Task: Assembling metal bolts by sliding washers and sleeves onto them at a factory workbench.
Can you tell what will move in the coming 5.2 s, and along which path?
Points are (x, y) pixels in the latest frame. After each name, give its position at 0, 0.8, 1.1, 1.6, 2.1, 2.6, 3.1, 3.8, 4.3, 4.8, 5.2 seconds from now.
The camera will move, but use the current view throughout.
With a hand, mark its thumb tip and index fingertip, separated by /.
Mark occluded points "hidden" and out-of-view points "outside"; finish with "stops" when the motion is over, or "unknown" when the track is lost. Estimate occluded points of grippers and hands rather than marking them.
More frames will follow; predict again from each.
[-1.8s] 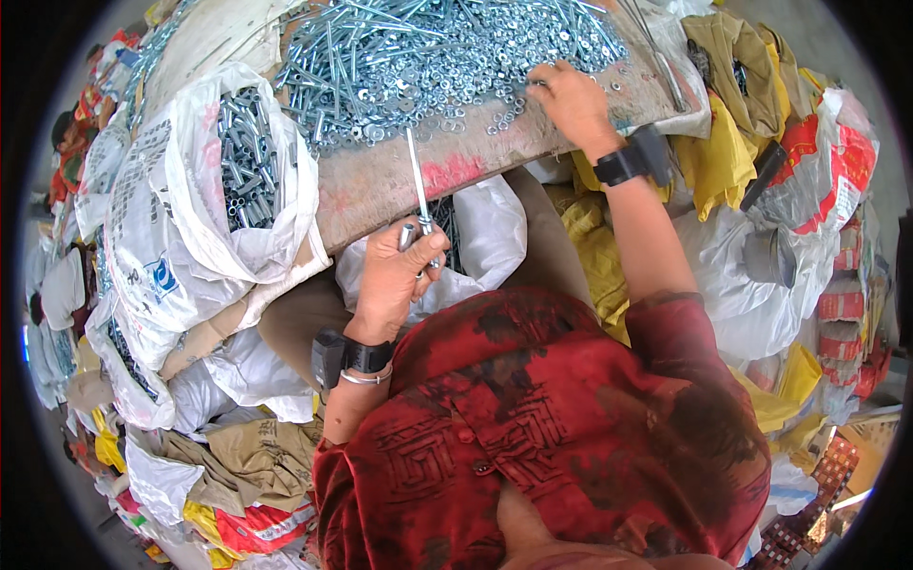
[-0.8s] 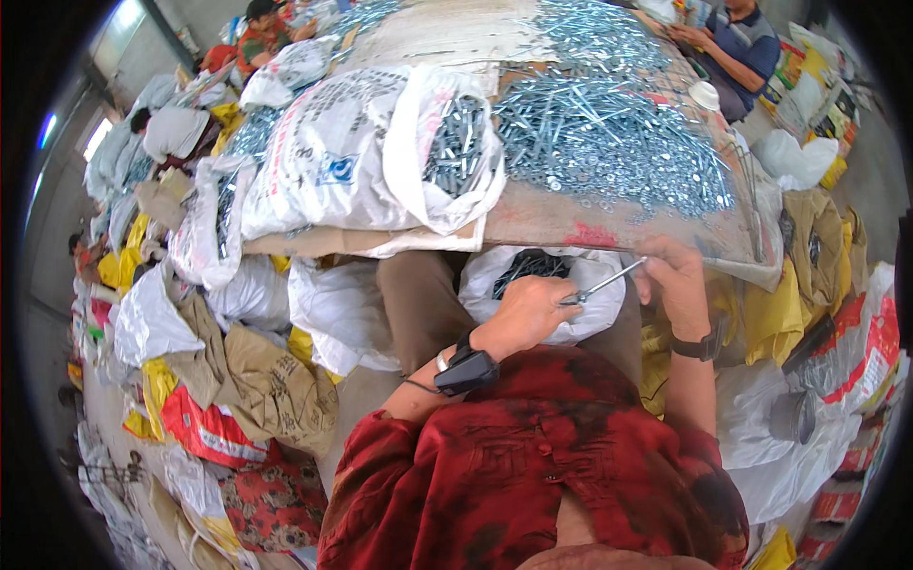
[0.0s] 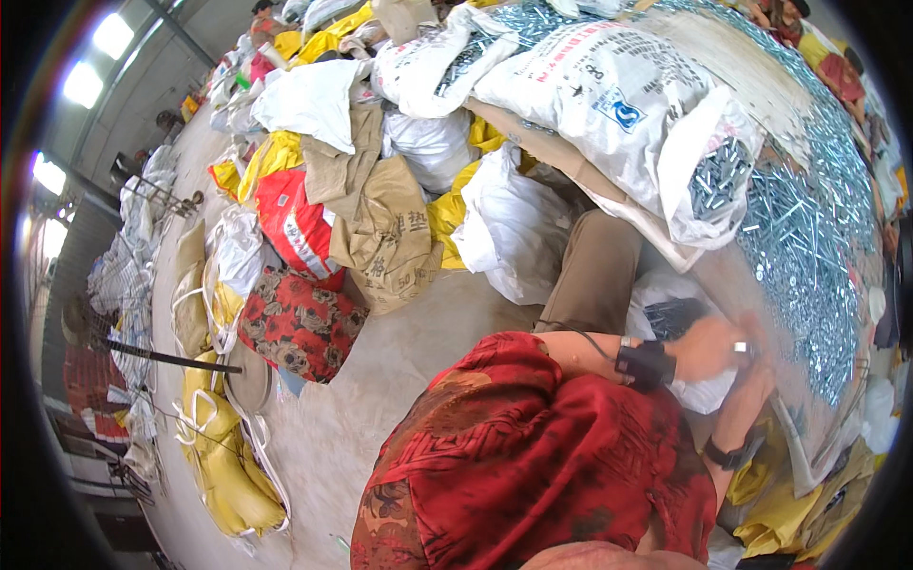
long steel bolt: hidden (752, 363) (751, 361) (723, 340) hidden hidden hidden hidden hidden hidden hidden
long steel bolt: hidden hidden hidden hidden hidden (791, 369) (729, 381) (734, 345) (736, 322) stops
handful of metal sleeves: hidden hidden hidden hidden (713, 308) (714, 329) (718, 332) hidden hidden (705, 352) hidden
left hand: (739, 356)/(737, 339) (717, 373)/(713, 359) (716, 369)/(714, 353) (705, 332)/(700, 323) (725, 317)/(727, 322) (733, 296)/(745, 319) (737, 304)/(742, 320) (711, 366)/(720, 361) (729, 352)/(724, 357) (730, 347)/(724, 354) (728, 343)/(720, 349)
right hand: (763, 357)/(748, 328) (765, 350)/(752, 352) (753, 352)/(747, 361) (738, 347)/(736, 347) (826, 386)/(833, 370) (793, 367)/(797, 365) (730, 405)/(735, 402) (730, 345)/(749, 332) (783, 346)/(785, 337) (783, 323)/(785, 318) (778, 323)/(784, 325)

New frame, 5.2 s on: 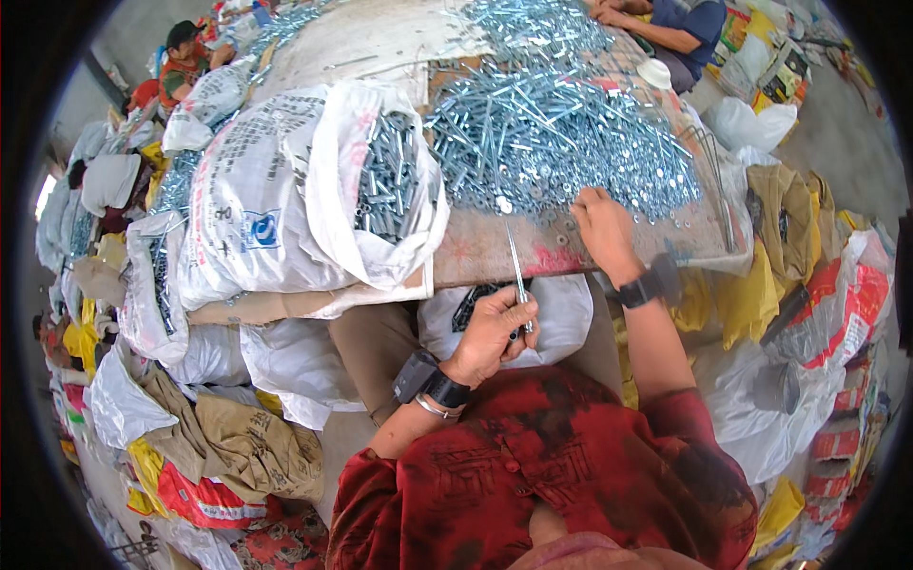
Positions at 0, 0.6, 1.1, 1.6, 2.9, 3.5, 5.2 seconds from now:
long steel bolt: (519, 278) (522, 270) (556, 303) (554, 301) (571, 316) hidden hidden
handful of metal sleeves: hidden hidden hidden hidden hidden (440, 269) (480, 311)
left hand: (534, 301)/(532, 311) (521, 317)/(511, 317) (531, 334)/(524, 324) (524, 328)/(517, 317) (544, 350)/(536, 348) (472, 273)/(471, 279) (484, 272)/(493, 276)
right hand: (573, 212)/(581, 206) (561, 241)/(568, 237) (595, 276)/(593, 280) (587, 275)/(576, 285) (590, 318)/(581, 306) (568, 315)/(533, 293) (648, 148)/(650, 142)

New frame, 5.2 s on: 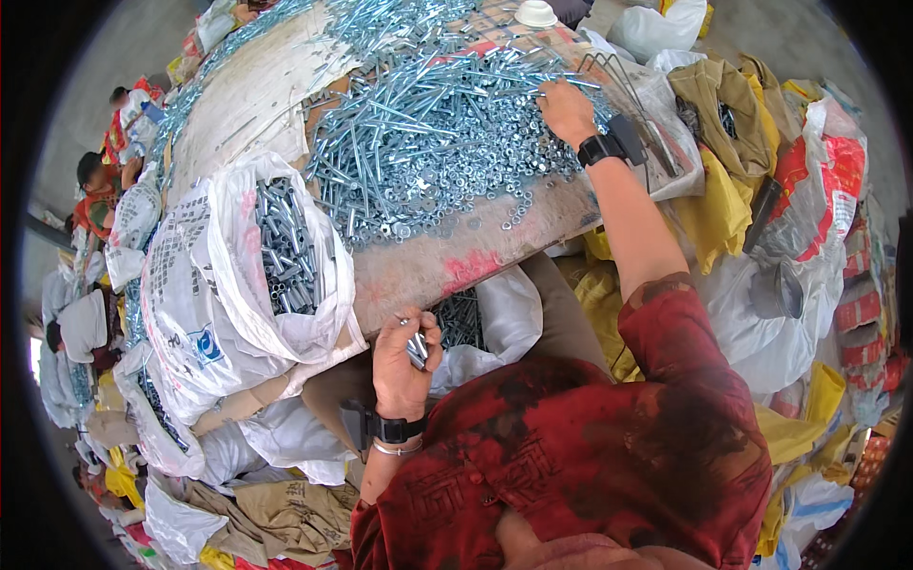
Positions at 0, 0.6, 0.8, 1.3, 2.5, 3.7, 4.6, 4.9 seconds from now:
long steel bolt: hidden (511, 217) (506, 266) (500, 315) (431, 307) (477, 321) (476, 314) (458, 288)
handful of metal sleeves: (415, 348) (427, 348) (421, 357) (415, 363) (439, 341) hidden hidden hidden
small steel washer: hidden hidden hidden hidden hidden (495, 290) (482, 285) (459, 310)
left hand: (403, 309)/(415, 308) (417, 326)/(431, 308) (405, 334)/(416, 315) (401, 333)/(418, 321) (454, 330)/(457, 334) (471, 349)/(453, 348) (489, 357)/(483, 359) (477, 328)/(474, 329)
right hand: (543, 98)/(545, 91) (541, 178)/(540, 172) (556, 241)/(544, 234) (582, 285)/(561, 279) (501, 219)/(509, 213) (496, 281)/(495, 287) (497, 256)/(489, 262) (588, 161)/(587, 154)

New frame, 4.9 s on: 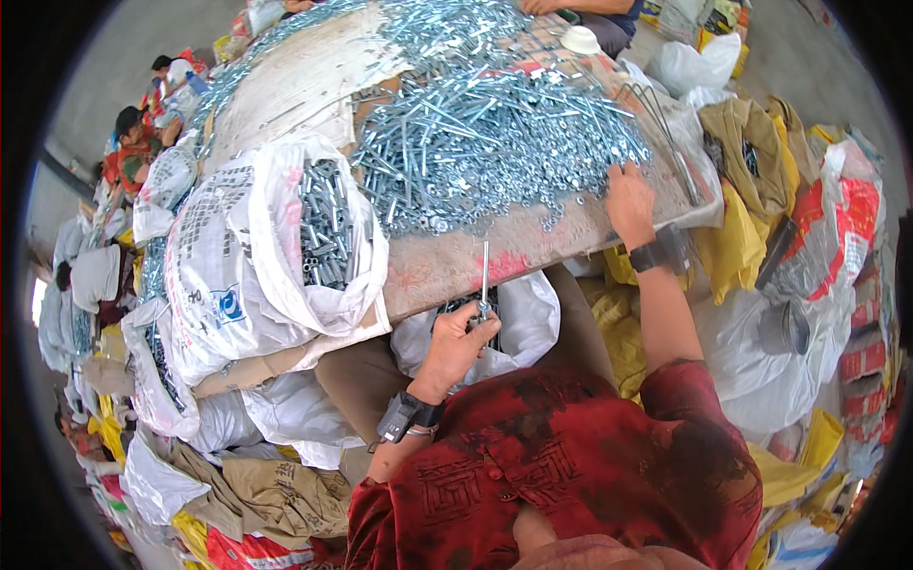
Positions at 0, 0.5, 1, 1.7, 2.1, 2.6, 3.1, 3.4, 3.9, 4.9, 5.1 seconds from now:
long steel bolt: (485, 282) (491, 290) (519, 311) (465, 315) (441, 274) (503, 293) (504, 357) (494, 317) hidden hidden hidden
long steel bolt: hidden hidden hidden hidden hidden hidden hidden hidden hidden (521, 250) (514, 318)
handful of metal sleeves: hidden hidden hidden hidden hidden hidden (467, 359) (457, 337) (427, 324) (437, 348) (442, 331)
small steel washer: (484, 304) (487, 313) (506, 329) hidden hidden hidden hidden hidden hidden hidden hidden
left hand: (498, 322)/(495, 324) (499, 331)/(498, 330) (512, 348)/(500, 341) (477, 318)/(473, 314) (460, 319)/(448, 320) (493, 330)/(477, 328) (499, 374)/(491, 369) (479, 353)/(478, 347) (433, 305)/(442, 308) (441, 339)/(456, 322) (429, 310)/(451, 289)
right hand: (617, 182)/(616, 175) (615, 185)/(612, 175) (542, 270)/(536, 266) (469, 318)/(436, 312) (499, 278)/(481, 288) (489, 281)/(502, 298) (500, 346)/(512, 347) (491, 324)/(494, 320) (521, 152)/(524, 145) (527, 266)/(521, 263) (537, 331)/(530, 319)

